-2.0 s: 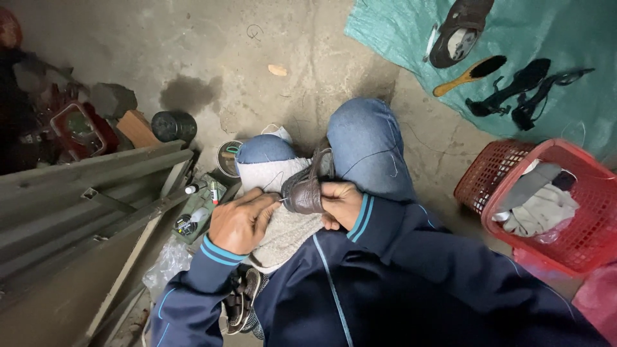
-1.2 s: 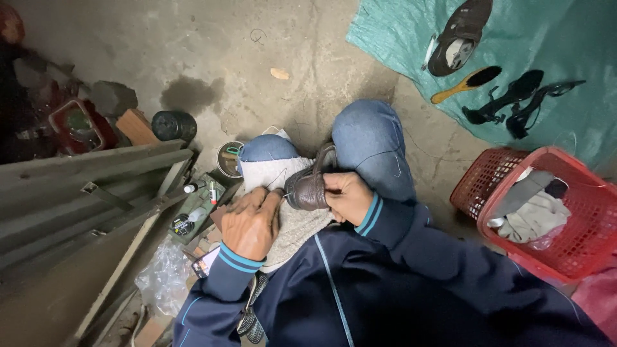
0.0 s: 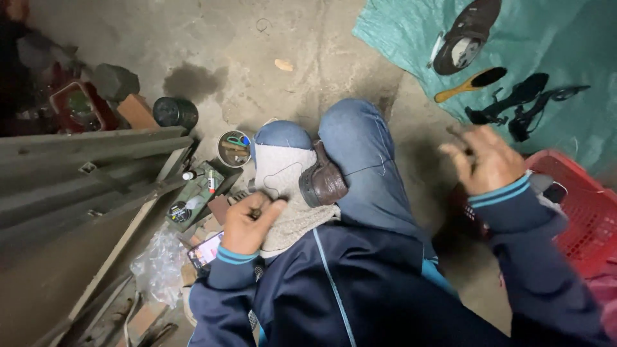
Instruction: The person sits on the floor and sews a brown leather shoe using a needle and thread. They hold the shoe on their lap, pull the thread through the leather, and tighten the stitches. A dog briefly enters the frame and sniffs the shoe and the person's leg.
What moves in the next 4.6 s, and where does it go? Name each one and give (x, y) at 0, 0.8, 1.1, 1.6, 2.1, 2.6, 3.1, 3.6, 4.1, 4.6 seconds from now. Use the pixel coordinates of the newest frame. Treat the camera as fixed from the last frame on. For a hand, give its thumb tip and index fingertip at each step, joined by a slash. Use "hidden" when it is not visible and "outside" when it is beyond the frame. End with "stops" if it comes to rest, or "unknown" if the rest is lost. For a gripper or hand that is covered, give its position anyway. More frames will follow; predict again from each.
brown leather shoe: (323, 182) (323, 182) (320, 183) (325, 175) (318, 172) (330, 163) stops
sewing awl needle: (262, 205) (288, 221) (303, 230) (283, 211) (266, 202) (275, 203) (282, 204) (326, 187) hidden hidden
dark sewing thread: (366, 169) (280, 175) (282, 174) (276, 171) (283, 175) (327, 164) (369, 155) (380, 158) (376, 166) (277, 175)
left hand: (283, 205)/(269, 220) (305, 220)/(306, 220) (311, 213)/(297, 232) (281, 200)/(270, 207) (283, 196)/(284, 196) (155, 294)/(161, 297) (302, 202)/(283, 163) (321, 193)/(334, 183) (334, 186)/(339, 179) (269, 200)/(266, 191)
right hand: (441, 146)/(453, 132) (331, 198)/(351, 151) (314, 205)/(323, 158) (318, 201)/(331, 157) (304, 195)/(315, 156) (357, 198)/(356, 164) (394, 113)/(389, 122) (467, 92)/(466, 100) (460, 104)/(458, 109) (351, 194)/(353, 156)

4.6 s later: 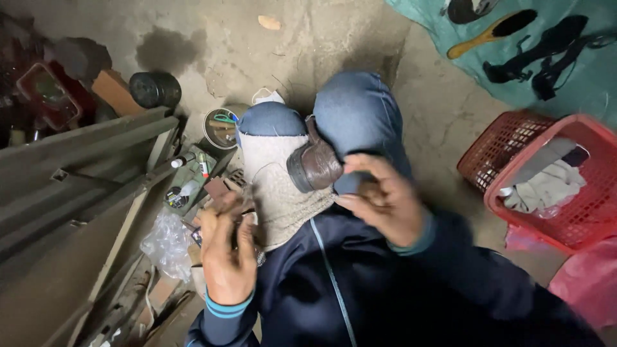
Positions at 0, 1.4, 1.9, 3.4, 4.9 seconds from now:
brown leather shoe: (314, 164) (315, 164) (314, 166) (304, 177) (301, 187)
sewing awl needle: hidden (286, 203) (286, 199) (267, 195) (273, 192)
dark sewing thread: (265, 170) (265, 170) (265, 170) (383, 182) hidden
left hand: (252, 221)/(249, 211) (275, 235)/(282, 206) (273, 231)/(289, 203) (242, 223)/(262, 197) (258, 206)/(266, 205)
right hand: (345, 207)/(347, 166) (311, 196)/(312, 186) (309, 195)/(310, 181) (451, 156)/(449, 150) (311, 183)/(303, 175)

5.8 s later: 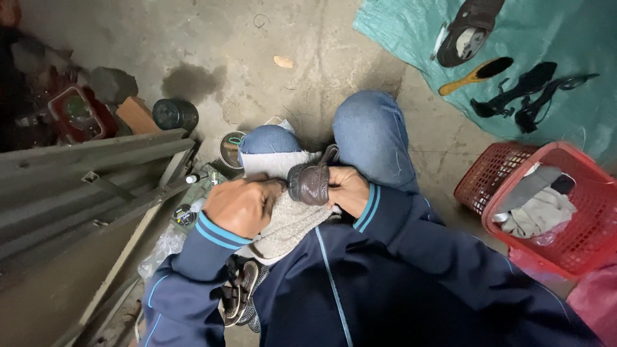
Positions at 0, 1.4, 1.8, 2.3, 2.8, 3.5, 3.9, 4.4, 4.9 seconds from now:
brown leather shoe: (310, 182) (322, 177) (322, 177) (322, 177) (329, 173) (329, 171) (326, 174) (332, 175) (332, 175)
sewing awl needle: (283, 187) (164, 218) (265, 206) (273, 217) (282, 230) (271, 208) (271, 207) (249, 190) (282, 194)
dark sewing thread: hidden (272, 181) (370, 165) (332, 170) (285, 177) (283, 176) (281, 177) (288, 178) (305, 181)
left hand: (275, 197)/(276, 205) (191, 214)/(142, 235) (291, 207)/(269, 216) (318, 197)/(323, 179) (302, 234)/(286, 240) (277, 197)/(265, 217) (276, 194)/(271, 200) (270, 173)/(259, 186) (300, 190)/(295, 187)
right hand: (310, 190)/(307, 183) (346, 176)/(341, 166) (442, 154)/(442, 139) (360, 181)/(357, 160) (331, 209)/(345, 169) (318, 196)/(337, 145) (334, 190)/(351, 147) (355, 176)/(356, 176) (360, 171)/(365, 173)

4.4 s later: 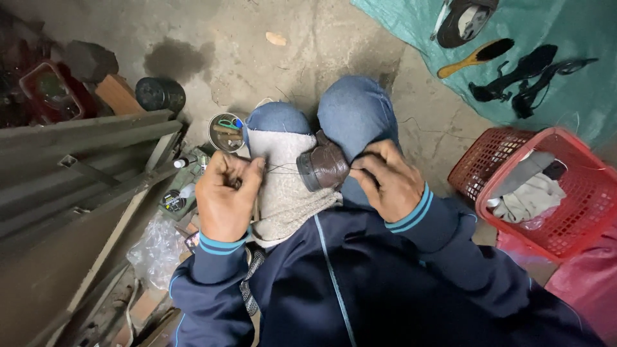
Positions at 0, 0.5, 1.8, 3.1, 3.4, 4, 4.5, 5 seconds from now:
brown leather shoe: (323, 165) (323, 165) (323, 165) (315, 157) (315, 151) stops
sewing awl needle: (238, 181) (274, 185) (330, 192) (274, 186) (292, 172) (292, 165) (295, 165) (296, 158)
dark sewing thread: (281, 169) (298, 171) (372, 146) (385, 155) stops
left hand: (260, 163)/(248, 177) (293, 180)/(287, 177) (319, 192)/(332, 191) (265, 218)/(267, 193) (272, 203)/(283, 177) (269, 202)/(284, 168) (272, 199)/(289, 165) (272, 192)/(288, 157)
right hand: (351, 167)/(353, 166) (357, 162)/(362, 163) (434, 73)/(430, 86) (314, 185)/(311, 170) (315, 179)/(315, 164) (313, 174)/(312, 161) (313, 174)/(314, 162) (309, 172)/(309, 163)

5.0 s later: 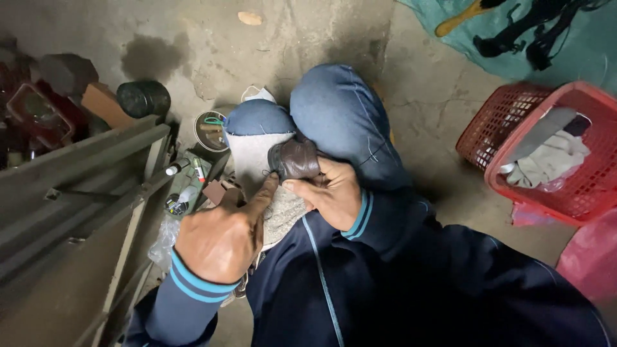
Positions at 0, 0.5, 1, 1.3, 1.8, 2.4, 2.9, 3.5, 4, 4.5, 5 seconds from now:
brown leather shoe: (294, 159) (293, 162) (288, 174) (288, 174) (286, 170) (285, 169) (285, 163) (285, 168) (305, 170) (305, 170) (301, 165)
sewing awl needle: (274, 174) (262, 183) (238, 196) (236, 200) (251, 187) (255, 181) (256, 176) (253, 187) (253, 215) (219, 220) (219, 221)
dark sewing thread: (371, 154) (318, 183) (260, 213) (256, 225) (262, 212) (259, 208) (257, 207) (261, 205) (264, 203) (265, 197) (269, 185)
left hand: (253, 216)/(265, 175) (253, 192)/(264, 189) (238, 204)/(227, 215) (233, 207)/(226, 214) (239, 202)/(245, 196) (240, 193)/(247, 194) (249, 184)/(253, 186) (263, 187)/(241, 190) (276, 220)/(238, 233) (246, 202)/(242, 209) (267, 215)/(271, 223)
right hand: (291, 187)/(290, 176) (319, 191)/(317, 164) (331, 158)/(330, 158) (352, 221)/(342, 225) (303, 173)/(290, 175) (281, 179)/(277, 168) (288, 165)/(286, 170) (311, 165)/(299, 169) (398, 119)/(377, 111) (347, 166)/(348, 146) (293, 193)/(310, 126)

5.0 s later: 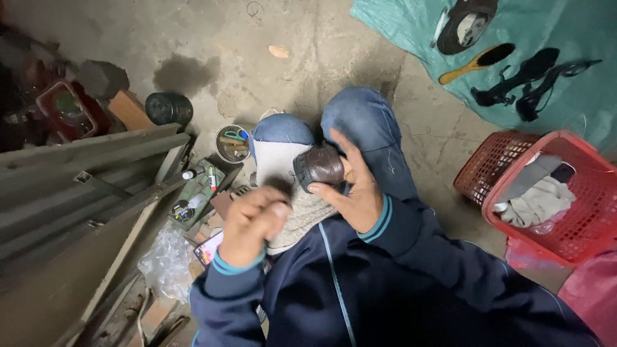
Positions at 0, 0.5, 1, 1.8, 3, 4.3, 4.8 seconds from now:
brown leather shoe: (319, 168) (313, 167) (318, 174) (311, 178) (321, 174) stops
sewing awl needle: (241, 208) (243, 206) (246, 203) (271, 192) (279, 195) (318, 207) (319, 204)
dark sewing thread: (290, 180) (286, 181) (281, 182) (281, 183) hidden (265, 181) (272, 145)
left hand: (287, 206)/(289, 215) (273, 202)/(271, 232) (258, 196)/(257, 197) (281, 190)/(287, 186) (314, 189)/(266, 150) (316, 204)/(318, 198) (313, 193)/(320, 195)
right hand: (312, 189)/(333, 131) (299, 186)/(320, 131) (301, 192)/(319, 145) (295, 195)/(310, 150) (365, 161)/(378, 162) (344, 176)/(353, 179) (354, 186)/(378, 211)

